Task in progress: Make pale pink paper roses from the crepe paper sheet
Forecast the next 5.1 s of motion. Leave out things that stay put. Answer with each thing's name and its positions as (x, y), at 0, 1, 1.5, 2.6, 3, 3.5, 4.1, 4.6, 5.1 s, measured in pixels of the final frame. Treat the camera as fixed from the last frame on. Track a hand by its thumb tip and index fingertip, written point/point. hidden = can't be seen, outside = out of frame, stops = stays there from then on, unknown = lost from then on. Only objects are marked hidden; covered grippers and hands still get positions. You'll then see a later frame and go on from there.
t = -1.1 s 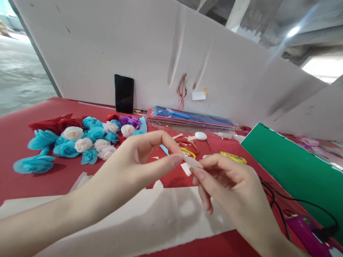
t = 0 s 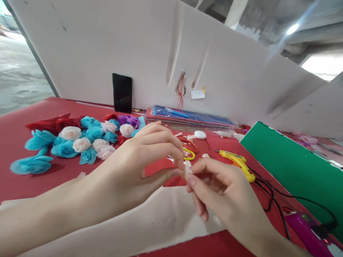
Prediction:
pale pink crepe paper petal: (188, 172) (183, 169) (183, 169) (185, 166) (182, 164) (185, 167) (184, 164) (184, 165) (184, 168)
left hand: (179, 161)/(183, 176) (183, 172)/(185, 180) (187, 170)/(184, 182) (188, 166)/(183, 180) (185, 167)/(180, 178) (186, 162)/(177, 178) (180, 154)/(183, 168) (185, 168)/(189, 177) (188, 169)/(185, 183)
right hand: (182, 177)/(189, 190) (182, 176)/(188, 192) (184, 177)/(187, 190) (185, 173)/(185, 187) (184, 171)/(182, 186) (188, 172)/(187, 191) (190, 170)/(189, 189) (189, 171)/(192, 193) (183, 179)/(179, 188)

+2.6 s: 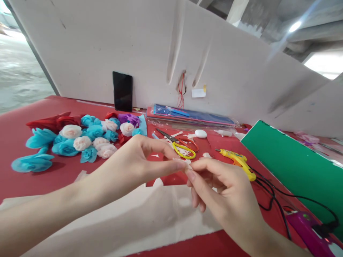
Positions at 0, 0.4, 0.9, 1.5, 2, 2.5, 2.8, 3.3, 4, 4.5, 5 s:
thin wooden stick: (204, 187) (203, 187) (203, 187) (205, 186) (204, 186) (203, 190) (204, 189) (205, 189) (205, 189) (200, 189) (196, 190)
pale pink crepe paper petal: (186, 165) (183, 163) (186, 165) (185, 162) (185, 163) (185, 166) (183, 165) (184, 163) (182, 164) (178, 164) (179, 168)
left hand: (189, 165)/(184, 179) (185, 165)/(180, 177) (187, 161)/(178, 177) (181, 152)/(184, 166) (186, 166)/(190, 175) (189, 168)/(186, 182) (190, 169)/(185, 183) (189, 167)/(192, 177) (188, 170)/(186, 179) (190, 168)/(179, 179) (182, 159)/(173, 169)
right hand: (186, 171)/(186, 185) (185, 170)/(183, 185) (189, 171)/(188, 190) (191, 168)/(190, 188) (190, 170)/(193, 192) (184, 178)/(180, 187) (190, 176)/(183, 187) (190, 176)/(185, 192) (189, 177)/(186, 198) (184, 177)/(188, 200) (180, 177)/(186, 199)

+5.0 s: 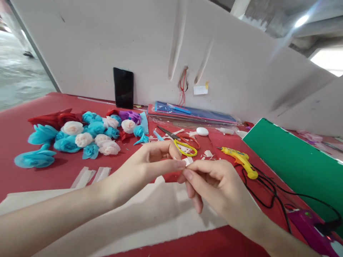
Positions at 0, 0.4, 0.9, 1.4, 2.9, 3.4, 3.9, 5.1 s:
thin wooden stick: (199, 187) (196, 194) (189, 199) (190, 198) (187, 197) (186, 198) (187, 206) (192, 175)
pale pink crepe paper petal: (182, 165) (179, 166) (176, 176) (176, 176) (179, 174) (179, 176) hidden (180, 162)
pale pink crepe paper petal: hidden hidden hidden hidden (166, 178) (168, 178) (166, 190) (177, 171)
left hand: (186, 156)/(177, 166) (163, 167)/(169, 170) (160, 177)/(159, 184) (161, 177)/(162, 182) (164, 169)/(165, 173) (168, 182)/(176, 185) (169, 179)/(171, 188) (165, 177)/(166, 175)
right hand: (183, 174)/(190, 196) (181, 174)/(181, 188) (176, 182)/(175, 194) (177, 182)/(176, 194) (178, 180)/(175, 196) (178, 183)/(175, 202) (171, 206)/(164, 220) (184, 170)/(185, 183)

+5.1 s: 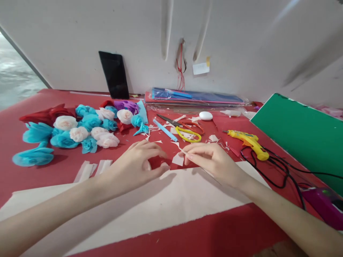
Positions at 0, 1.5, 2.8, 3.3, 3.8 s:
thin wooden stick: (196, 161) (191, 152) (186, 160) (180, 166) (179, 170)
pale pink crepe paper petal: (181, 148) (178, 145) (177, 157) (170, 164) (167, 169)
pale pink crepe paper petal: (178, 159) (179, 154) (170, 149) hidden hidden
small stack of pale pink cut petals: (164, 173) (169, 171) (165, 155) (164, 156) (165, 160)
left hand: (167, 166)/(168, 164) (169, 166)/(166, 175) (170, 155)/(164, 158) (165, 159)/(163, 160) (167, 163)/(164, 165)
right hand: (186, 157)/(188, 171) (183, 150)/(185, 160) (183, 161)/(187, 175) (178, 166)/(183, 181) (176, 170)/(179, 184)

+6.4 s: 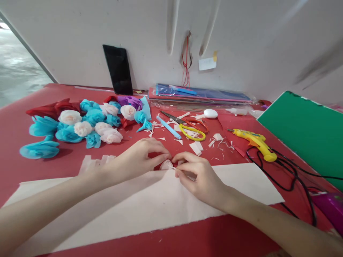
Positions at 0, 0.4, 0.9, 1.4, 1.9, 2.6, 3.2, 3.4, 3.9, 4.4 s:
thin wooden stick: (186, 176) (187, 174) (186, 172) (186, 173) (189, 172) (190, 170) (189, 171) (189, 171) (189, 169) (191, 167)
pale pink crepe paper petal: (172, 168) (172, 165) (171, 163) (172, 162) (174, 160) (176, 155) (175, 157) (175, 157) (176, 155) (178, 153)
left hand: (168, 156)/(169, 165) (173, 163)/(169, 162) (170, 164)/(169, 160) (170, 164)/(167, 163) (166, 168)/(167, 168) (166, 168)/(169, 167) (169, 169)/(166, 167) (170, 170)/(166, 168) (168, 164)/(164, 166) (169, 153)/(164, 156)
right hand: (177, 170)/(177, 183) (179, 169)/(178, 181) (179, 169)/(177, 182) (178, 167)/(176, 180) (179, 166)/(178, 178) (181, 161)/(173, 170) (180, 163)/(174, 172) (179, 163)/(174, 172) (180, 161)/(174, 171) (181, 158)/(176, 170)

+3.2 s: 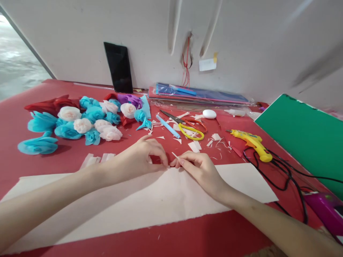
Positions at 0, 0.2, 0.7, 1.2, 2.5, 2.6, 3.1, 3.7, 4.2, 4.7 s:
thin wooden stick: (188, 168) (187, 169) (188, 167) (189, 165) (209, 191) (208, 193) (208, 204) (205, 182) (220, 174) (219, 178)
pale pink crepe paper petal: (175, 155) (174, 155) (175, 153) (177, 151) (184, 171) (186, 169) (186, 177) (181, 166) (185, 153) (188, 161)
pale pink crepe paper petal: hidden hidden hidden (163, 156) (182, 159) (181, 160) (175, 165) (174, 163) (172, 155) (175, 158)
left hand: (168, 167)/(165, 165) (169, 167)/(165, 166) (167, 162)/(163, 164) (169, 151)/(164, 154) (181, 169)/(203, 171) (183, 169)/(205, 173) (187, 170)/(189, 181) (175, 162)/(172, 174) (171, 145)/(176, 159) (180, 155)/(187, 163)
right hand: (179, 161)/(173, 169) (178, 161)/(173, 169) (179, 159)/(173, 169) (180, 156)/(175, 167) (192, 179)/(185, 195) (191, 181)/(186, 201) (194, 187)/(186, 192) (192, 176)/(184, 171) (204, 159)/(189, 161) (202, 161)/(191, 164)

